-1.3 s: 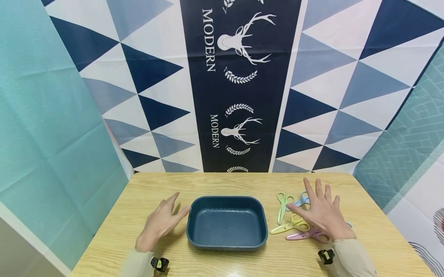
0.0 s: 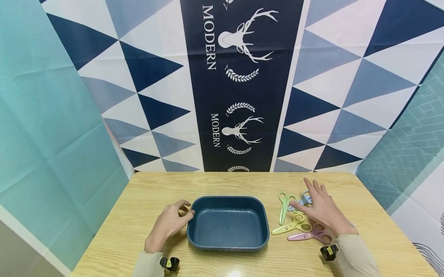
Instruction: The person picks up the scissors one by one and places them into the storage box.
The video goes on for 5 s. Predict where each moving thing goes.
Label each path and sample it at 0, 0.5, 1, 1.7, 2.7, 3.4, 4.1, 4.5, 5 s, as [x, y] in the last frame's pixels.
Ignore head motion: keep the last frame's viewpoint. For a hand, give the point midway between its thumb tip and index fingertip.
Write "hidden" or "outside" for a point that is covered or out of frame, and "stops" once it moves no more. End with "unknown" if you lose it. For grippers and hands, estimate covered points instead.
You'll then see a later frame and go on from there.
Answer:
right hand: [306, 190] [310, 189] [314, 189] [318, 193] [317, 197] [317, 198] [316, 199] [317, 199] [322, 197]

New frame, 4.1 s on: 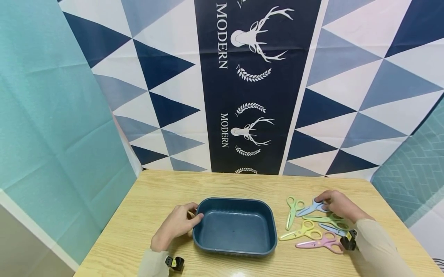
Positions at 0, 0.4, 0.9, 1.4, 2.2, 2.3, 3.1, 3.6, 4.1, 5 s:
light blue scissors: [312, 208] [313, 209] [315, 206] [319, 203] [321, 200] [321, 200] [315, 196] [310, 194] [308, 195] [296, 194]
right hand: [326, 205] [328, 205] [333, 203] [336, 203] [339, 202] [337, 202] [330, 198] [325, 198] [322, 198] [311, 197]

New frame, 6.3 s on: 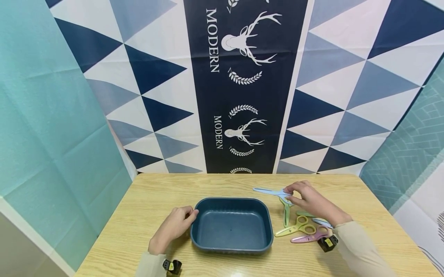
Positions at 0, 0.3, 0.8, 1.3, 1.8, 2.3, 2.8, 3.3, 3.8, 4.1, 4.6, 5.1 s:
light blue scissors: [277, 193] [275, 193] [268, 192] [259, 194] [253, 196] [247, 197] [241, 199] [237, 201] [233, 203] [232, 202] [227, 204] [224, 209]
right hand: [293, 195] [291, 194] [284, 194] [275, 196] [268, 196] [262, 197] [257, 198] [253, 200] [248, 201] [247, 201] [242, 201] [238, 206]

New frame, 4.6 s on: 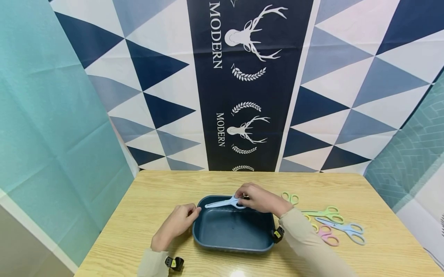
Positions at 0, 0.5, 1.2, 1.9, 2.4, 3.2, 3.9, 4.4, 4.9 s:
light blue scissors: [228, 202] [225, 207] [223, 215] [221, 224] [220, 226] [220, 228] stops
right hand: [244, 200] [240, 205] [236, 211] [234, 218] [232, 220] [232, 219] [234, 212] [241, 204] [252, 202]

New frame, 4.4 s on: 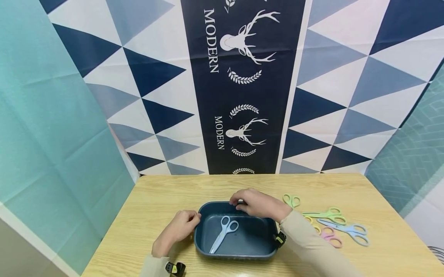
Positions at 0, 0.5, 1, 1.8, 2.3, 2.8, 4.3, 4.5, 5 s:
right hand: [241, 206] [251, 203] [258, 203] [270, 200] [276, 199] [280, 195] [308, 195] [312, 198] [319, 202]

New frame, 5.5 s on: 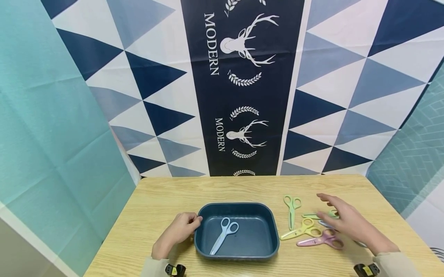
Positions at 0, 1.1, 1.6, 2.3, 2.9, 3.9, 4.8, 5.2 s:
light green scissors: [325, 215] [325, 215] [325, 215] [325, 215] [324, 212] [325, 213] [328, 210] [324, 205]
right hand: [324, 204] [338, 203] [340, 208] [341, 211] [341, 214] [341, 216] [346, 212] [342, 210]

